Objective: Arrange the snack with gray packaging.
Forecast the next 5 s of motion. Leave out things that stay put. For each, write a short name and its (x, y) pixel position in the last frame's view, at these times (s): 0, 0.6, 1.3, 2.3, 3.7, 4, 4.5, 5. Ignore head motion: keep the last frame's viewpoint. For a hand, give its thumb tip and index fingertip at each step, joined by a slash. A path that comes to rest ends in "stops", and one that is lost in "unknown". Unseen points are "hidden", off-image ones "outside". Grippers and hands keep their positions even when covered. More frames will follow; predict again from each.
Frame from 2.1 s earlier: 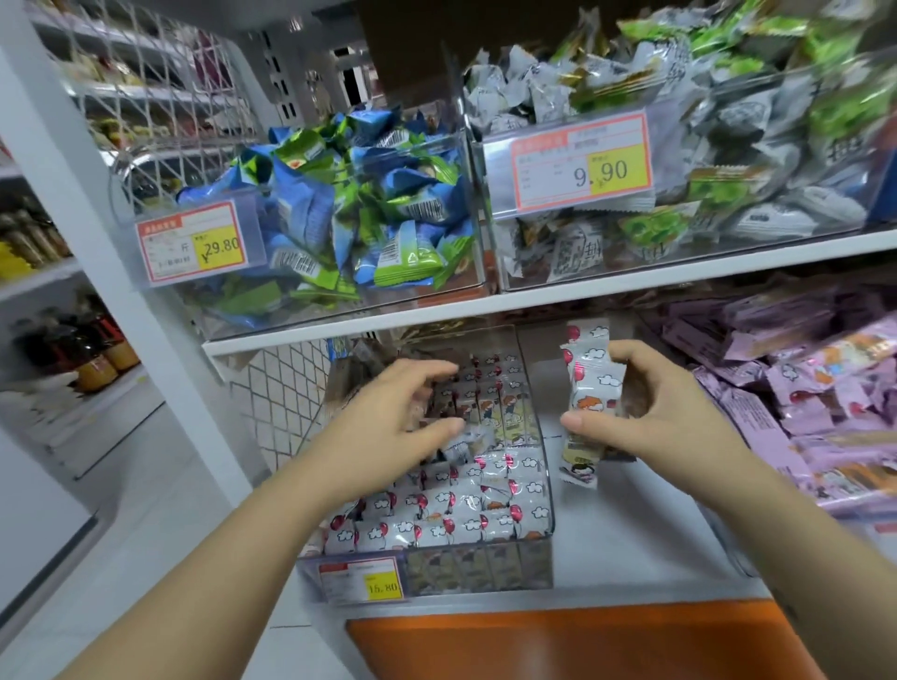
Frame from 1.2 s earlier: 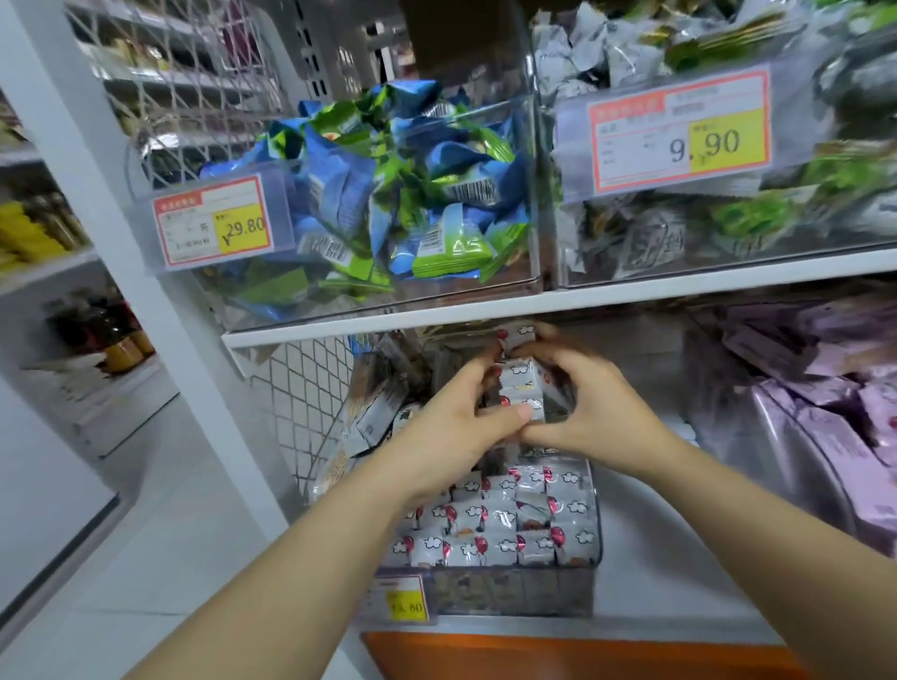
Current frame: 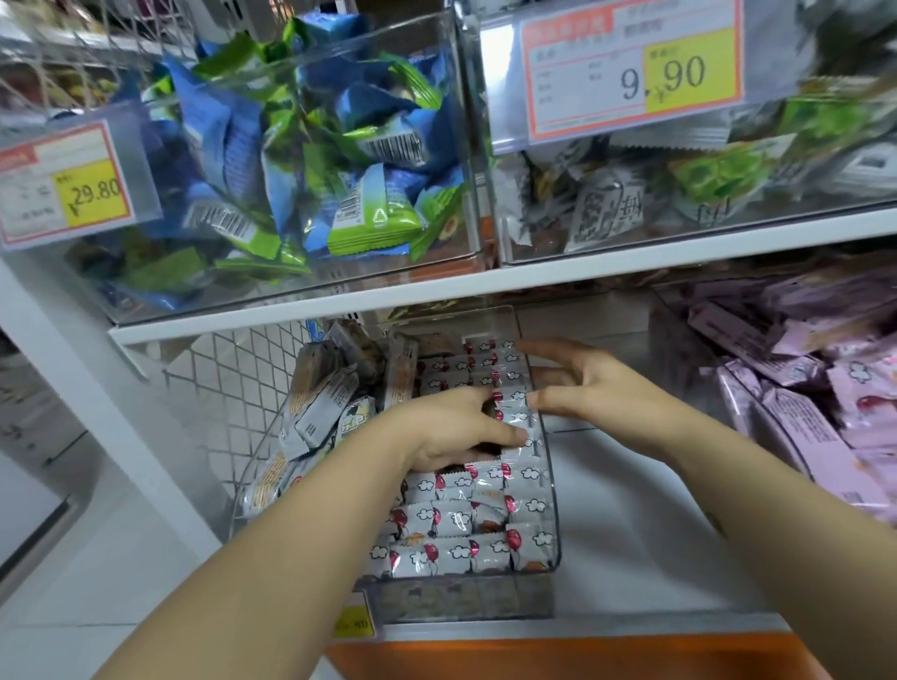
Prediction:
gray cartoon snack packet: hidden hidden (349, 455) (308, 421) (348, 414) (344, 432) (388, 503) (379, 500)
gray cartoon snack packet: hidden hidden hidden hidden (447, 393) (466, 419) (483, 451) (533, 411)
left hand: (523, 440)/(504, 399) (460, 404)/(468, 355) (292, 447)/(320, 411) (256, 476)/(250, 428) (312, 449)/(304, 408) (315, 462)/(314, 420) (345, 552)/(341, 533) (337, 538)/(345, 515)
right hand: (524, 402)/(506, 344) (524, 397)/(515, 358) (428, 456)/(436, 441) (425, 427)/(403, 396) (456, 390)/(437, 363) (489, 418)/(466, 401) (532, 468)/(496, 466) (567, 430)/(547, 420)

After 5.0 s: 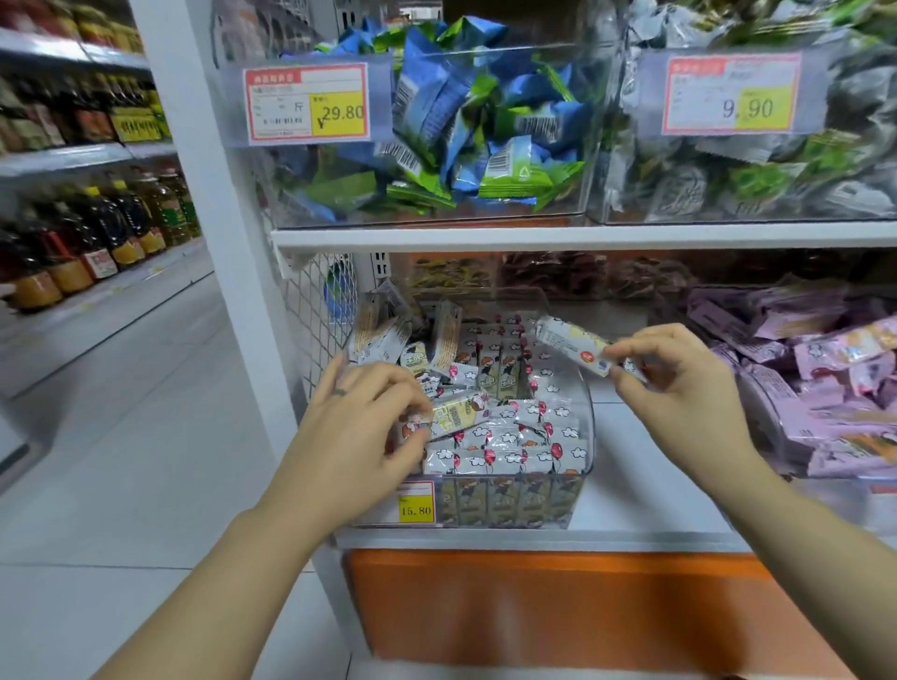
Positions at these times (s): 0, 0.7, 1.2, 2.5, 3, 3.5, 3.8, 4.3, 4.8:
gray cartoon snack packet: (586, 349) (618, 334) (602, 323) (599, 330) stops
left hand: (430, 427)/(428, 416) (498, 394)/(507, 392) (489, 394)/(498, 395) (513, 371)/(519, 376) (530, 392)/(524, 389) (501, 348)/(510, 353) (500, 351)/(507, 356) (483, 394)/(495, 396) (511, 396)/(497, 399)
right hand: (609, 368)/(600, 354) (627, 345)/(631, 326) (609, 339)/(617, 322) (607, 349)/(614, 321) (588, 361)/(594, 333) stops

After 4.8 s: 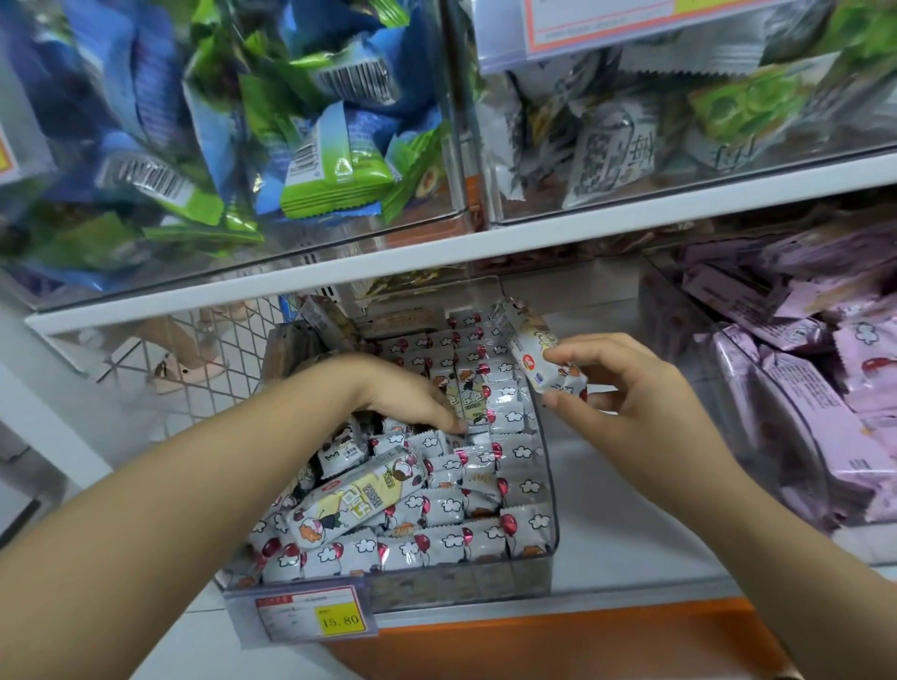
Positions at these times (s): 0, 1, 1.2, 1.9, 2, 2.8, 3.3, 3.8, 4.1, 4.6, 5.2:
gray cartoon snack packet: (540, 352) (540, 351) (539, 351) (542, 360) (547, 362) (590, 394) (576, 415) (567, 432) (566, 409) (436, 362) (471, 406)
gray cartoon snack packet: hidden (446, 424) (446, 415) (432, 346) (426, 347) (470, 354) (535, 374) (550, 396) (534, 386) (429, 310) (468, 392)
left hand: (469, 426)/(461, 421) (449, 428)/(446, 418) (452, 429)/(456, 403) (456, 330)/(452, 306) (455, 332)/(440, 300) (438, 360)/(436, 340) (488, 415)/(470, 402) (524, 424)/(502, 426) (553, 473)/(523, 364) (458, 379)/(409, 278) (482, 434)/(470, 403)
right hand: (540, 392)/(542, 357) (540, 391)/(541, 357) (540, 391)/(541, 357) (548, 391)/(535, 375) (553, 391)/(542, 381) (626, 392)/(622, 363) (601, 412)/(610, 326) (581, 443)/(586, 316) (534, 435)/(571, 304) (547, 399)/(573, 315) (533, 432)/(536, 370)

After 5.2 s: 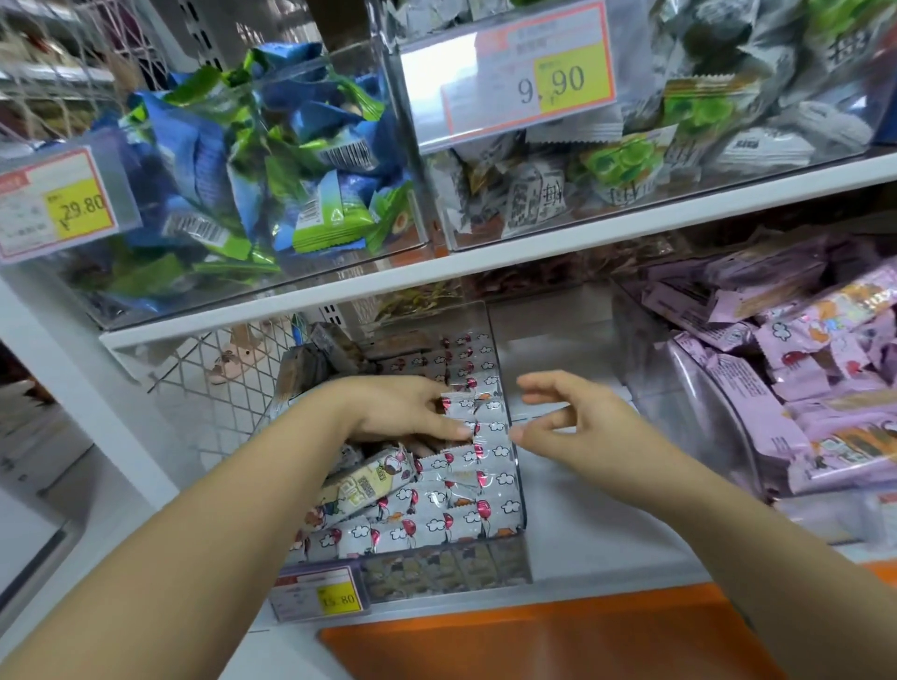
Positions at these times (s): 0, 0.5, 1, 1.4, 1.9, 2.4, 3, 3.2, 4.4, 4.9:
gray cartoon snack packet: (362, 487) (362, 487) (367, 485) (407, 368) (447, 378) (462, 395) hidden hidden hidden hidden
gray cartoon snack packet: hidden hidden hidden hidden hidden hidden hidden hidden (358, 416) (388, 394)
gray cartoon snack packet: hidden hidden hidden hidden hidden hidden hidden hidden (273, 502) (247, 485)
left hand: (468, 434)/(460, 411) (457, 428)/(445, 390) (378, 497)/(363, 472) (416, 366)/(404, 335) (467, 375)/(449, 339) (475, 393)/(468, 369) (393, 378)/(402, 345) (315, 410)/(320, 374) (295, 532)/(286, 479) (230, 460)/(227, 469)
right hand: (505, 425)/(509, 374) (494, 436)/(497, 391) (498, 447)/(499, 399) (499, 440)/(500, 393) (497, 435)/(498, 388) (493, 431)/(497, 387) (489, 430)/(491, 386) (476, 429)/(476, 387) (362, 426)/(341, 394) (408, 412)/(400, 374)

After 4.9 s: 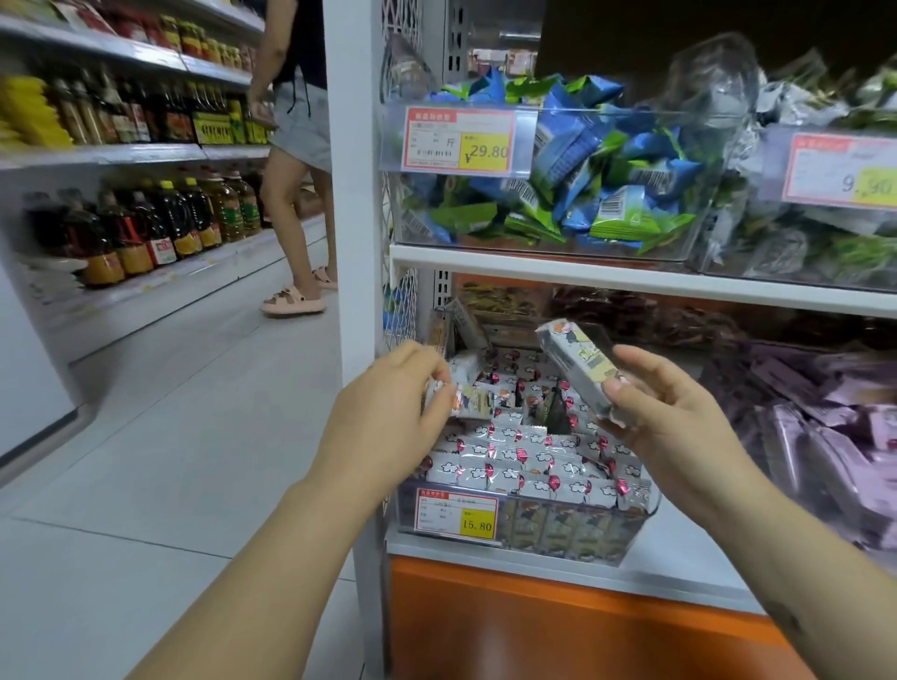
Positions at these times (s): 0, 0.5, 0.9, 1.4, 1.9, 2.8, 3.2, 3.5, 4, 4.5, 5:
gray cartoon snack packet: (584, 367) (516, 388) (510, 393) (510, 375) (552, 383) (554, 404) (543, 415) (545, 409) (551, 410) (551, 405) hidden
gray cartoon snack packet: (462, 401) (459, 389) (481, 400) (490, 380) (549, 366) (557, 392) (546, 403) (547, 399) (553, 398) (554, 395) hidden
left hand: (453, 377)/(451, 383) (446, 349)/(449, 356) (467, 333)/(489, 357) (517, 371)/(499, 322) (588, 404)/(563, 359) (566, 415)/(554, 377) (554, 434)/(543, 382) (552, 435)/(545, 382) (557, 439)/(546, 383) (562, 430)/(542, 371) (500, 376)/(523, 351)
right hand: (601, 386)/(601, 355) (537, 431)/(518, 383) (535, 421)/(515, 381) (606, 385)/(602, 363) (625, 396)/(617, 370) (640, 413)/(633, 383) (636, 412)/(633, 379) (634, 412)/(633, 376) (634, 413)/(634, 378) (634, 412)/(635, 376) (619, 411)/(613, 376)

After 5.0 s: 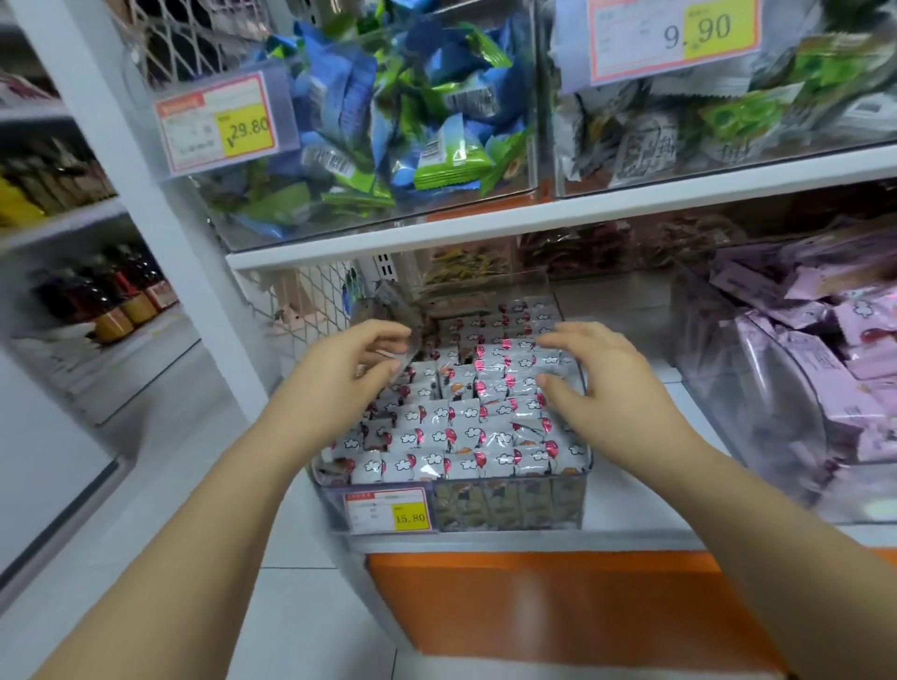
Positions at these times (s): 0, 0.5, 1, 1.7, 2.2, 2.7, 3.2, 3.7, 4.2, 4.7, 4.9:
gray cartoon snack packet: hidden (386, 359) (386, 359) (382, 372) (419, 348) (432, 352) (374, 384) (361, 378) (408, 351) (482, 305) (486, 304)
gray cartoon snack packet: hidden hidden hidden (312, 401) (300, 410) (331, 413) (346, 403) (346, 392) (387, 327) (481, 272) (483, 273)
left hand: (403, 360)/(420, 328) (352, 406)/(367, 367) (340, 425)/(360, 384) (308, 395)/(308, 395) (252, 357)/(252, 367) (275, 367)/(282, 379) (300, 376)/(333, 369) (347, 372)/(318, 334) (433, 372)/(398, 288) (442, 355)/(450, 334) (467, 370)/(464, 358)
right hand: (537, 369)/(530, 331) (458, 371)/(447, 350) (443, 385)/(447, 395) (382, 389)/(365, 352) (426, 311)/(408, 298) (463, 314)/(428, 298) (355, 396)/(390, 375) (374, 386)/(398, 369) (414, 388)/(385, 296) (460, 320)/(486, 246) (465, 320)/(483, 257)

